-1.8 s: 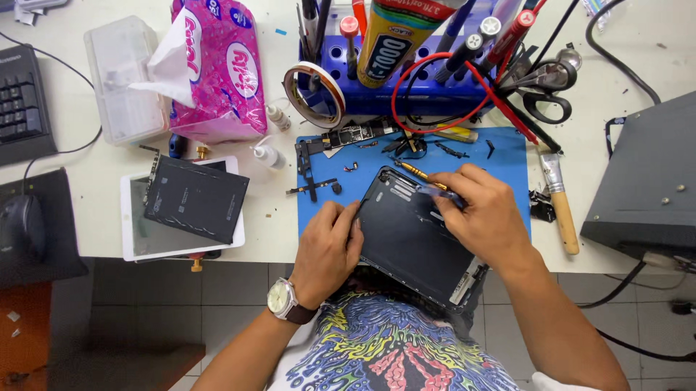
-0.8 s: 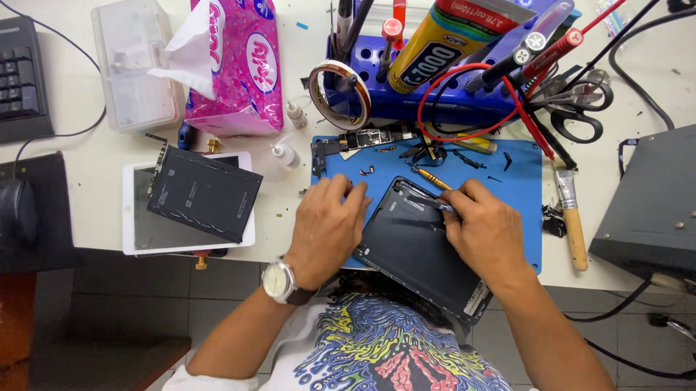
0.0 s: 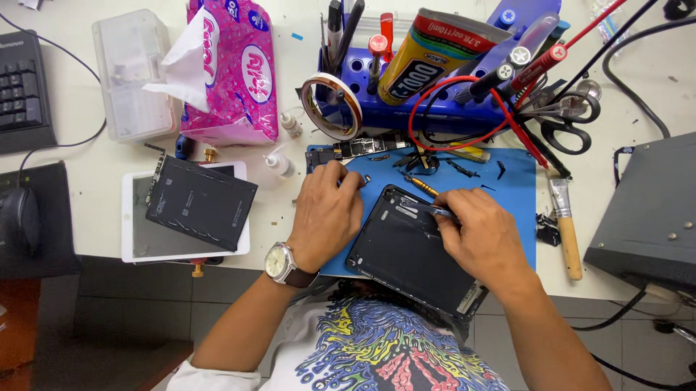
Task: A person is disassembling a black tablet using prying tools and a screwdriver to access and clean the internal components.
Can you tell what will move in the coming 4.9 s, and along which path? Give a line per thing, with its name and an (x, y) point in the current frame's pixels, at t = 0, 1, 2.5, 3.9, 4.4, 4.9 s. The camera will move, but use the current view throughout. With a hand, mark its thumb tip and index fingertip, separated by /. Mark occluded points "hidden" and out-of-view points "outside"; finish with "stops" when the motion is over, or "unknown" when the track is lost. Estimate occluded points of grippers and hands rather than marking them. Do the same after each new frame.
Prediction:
black tablet back housing: (419, 250) (421, 253) (432, 252) (376, 251) (395, 242) (410, 231)
dark blue tweezers: (432, 210) (445, 216) (452, 210) (467, 209) (508, 190) (514, 200)
gold precision screwdriver: (424, 187) (424, 187) (424, 187) (439, 195) (479, 185) (486, 185)
left hand: (357, 192)/(359, 185) (376, 184)/(378, 183) (356, 167)/(358, 166) (311, 205)/(323, 192) (333, 204)/(344, 190) (338, 203)/(351, 191)
right hand: (439, 214)/(438, 207) (441, 219)/(436, 213) (457, 209)/(447, 209) (456, 215)/(458, 202) (514, 194)/(511, 188) (488, 202)/(496, 192)

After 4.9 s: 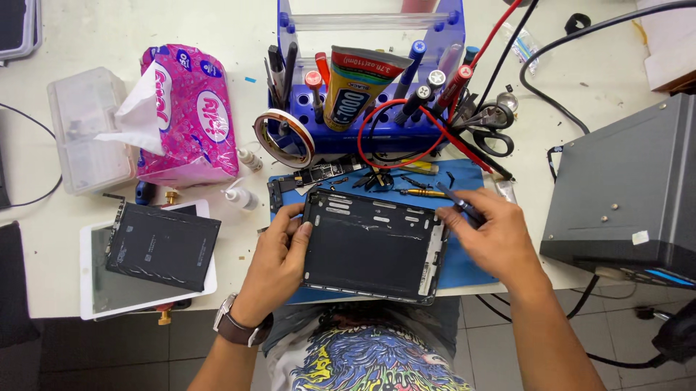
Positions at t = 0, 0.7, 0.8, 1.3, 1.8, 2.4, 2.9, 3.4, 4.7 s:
black tablet back housing: (372, 245) (377, 252) (381, 252) (382, 265) (391, 268) (393, 262) (391, 261) (390, 261) (394, 266)
dark blue tweezers: (461, 204) (468, 203) (477, 204) (460, 207) (534, 215) (480, 242) (477, 249) (475, 248) (516, 217)
left hand: (300, 227)/(312, 214) (325, 236)/(310, 193) (322, 235)/(319, 203) (368, 229)/(362, 207) (374, 224)/(373, 225) (371, 219)/(372, 221) (372, 219)/(373, 221) (373, 220)/(372, 222) (378, 221)/(379, 220)
right hand: (439, 209)/(445, 199) (443, 206)/(440, 207) (452, 201)/(441, 205) (439, 215)/(433, 211) (522, 213)/(488, 203) (448, 225)/(461, 218) (451, 227)/(457, 226) (450, 227)/(454, 225) (511, 225)/(521, 197)

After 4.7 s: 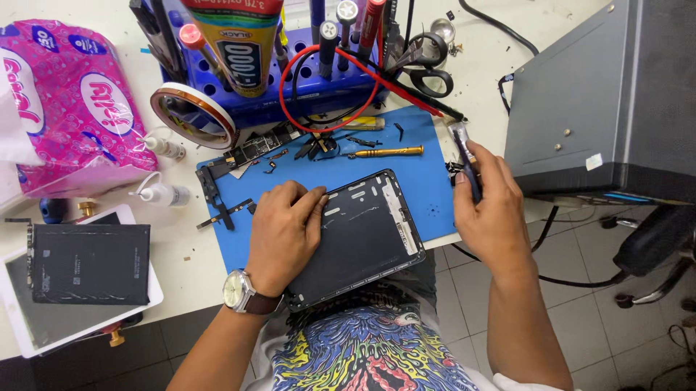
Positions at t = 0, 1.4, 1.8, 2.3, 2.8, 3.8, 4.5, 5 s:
black tablet back housing: (348, 240) (356, 233) (357, 229) (357, 243) (357, 243) (364, 236) stops
dark blue tweezers: (467, 165) (442, 164) stops
wooden-handled brush: (465, 147) (465, 159) (463, 161) (411, 224) (445, 214) (523, 77) (521, 83) (526, 94)
left hand: (323, 195)/(325, 193) (357, 208)/(345, 208) (386, 231)/(378, 202) (406, 233)/(391, 209) (361, 181)/(369, 183) (379, 246)/(368, 205) stops
right hand: (462, 174)/(469, 142) (463, 145)/(468, 140) (460, 164)/(464, 145) (414, 217)/(416, 188) (438, 239)/(443, 176) (464, 72)/(480, 64) (465, 76)/(481, 65) (467, 86)/(486, 73)

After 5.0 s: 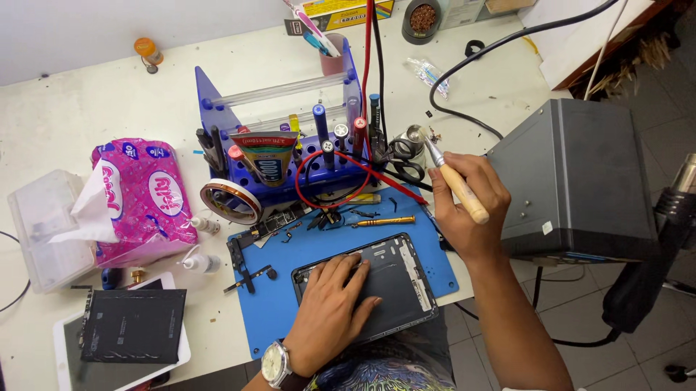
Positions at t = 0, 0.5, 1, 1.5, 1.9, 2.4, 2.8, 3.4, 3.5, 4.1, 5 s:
black tablet back housing: (365, 291) (360, 292) (353, 290) (352, 291) (348, 294) (349, 295) (349, 292) (353, 292) stops
wooden-handled brush: (454, 179) (459, 164) (401, 276) (404, 259) (380, 256) (348, 266) (399, 264) (388, 302) (406, 284) (355, 294) (425, 267)
left hand: (379, 297)/(368, 263) (360, 301)/(355, 270) (334, 310)/(321, 289) (330, 316)/(320, 299) (320, 319)/(312, 309) (315, 323)/(312, 310) (317, 317)/(315, 308) (316, 320)/(315, 308) (316, 321)/(315, 310) (310, 324)/(304, 298) (310, 312)/(303, 302)
right hand: (433, 167)/(444, 158) (433, 157)/(442, 148) (377, 277)/(380, 272) (385, 257)/(393, 263) (364, 262)/(370, 262) (328, 270)/(334, 273) (375, 266)/(380, 271) (366, 299)/(373, 300) (386, 281)/(390, 283) (335, 298)/(341, 298) (403, 263)/(406, 268)

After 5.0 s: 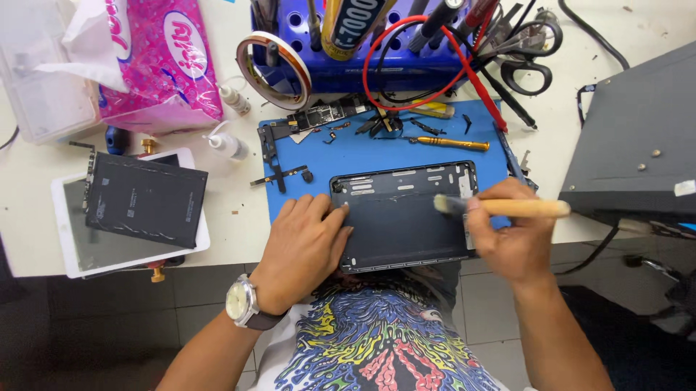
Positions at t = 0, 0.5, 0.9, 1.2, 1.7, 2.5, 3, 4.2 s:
wooden-handled brush: (501, 206) (449, 221) (468, 206) (472, 211) (477, 216) (480, 212) (481, 213) (487, 213)
left hand: (349, 228)/(342, 215) (340, 198)/(314, 213) (341, 200)/(325, 213) (344, 198)/(328, 212) (345, 195)/(332, 211) (342, 197)/(326, 211) (344, 192)/(327, 208) (356, 193)/(337, 207)
right hand: (473, 197)/(476, 203) (420, 216)/(431, 208) (443, 196)/(449, 192) (442, 201)/(451, 196) (447, 204)/(456, 201) (453, 204)/(461, 199) stops

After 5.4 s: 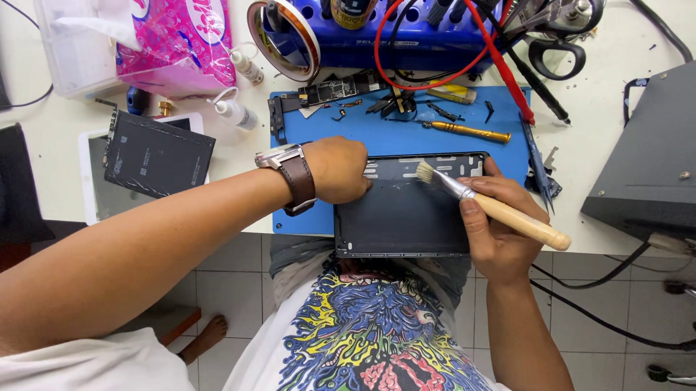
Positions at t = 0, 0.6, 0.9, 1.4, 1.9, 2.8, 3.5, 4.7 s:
wooden-handled brush: (493, 206) (490, 206) (489, 206) (490, 207) (490, 206) (490, 207) (489, 205) (509, 209)
left hand: (363, 173)/(345, 186) (367, 178)/(350, 183) (368, 179)/(352, 185) (371, 177)/(353, 187) (365, 177)/(348, 193) (369, 177)/(348, 192) (362, 172)/(344, 187) (391, 188)/(373, 193)
right hand: (461, 195)/(472, 190) (459, 196)/(471, 191) (458, 196)/(469, 190) (458, 197)/(470, 191) (457, 195)/(468, 191) (459, 196)/(470, 191) (459, 195)/(470, 191) (489, 201)/(494, 191)

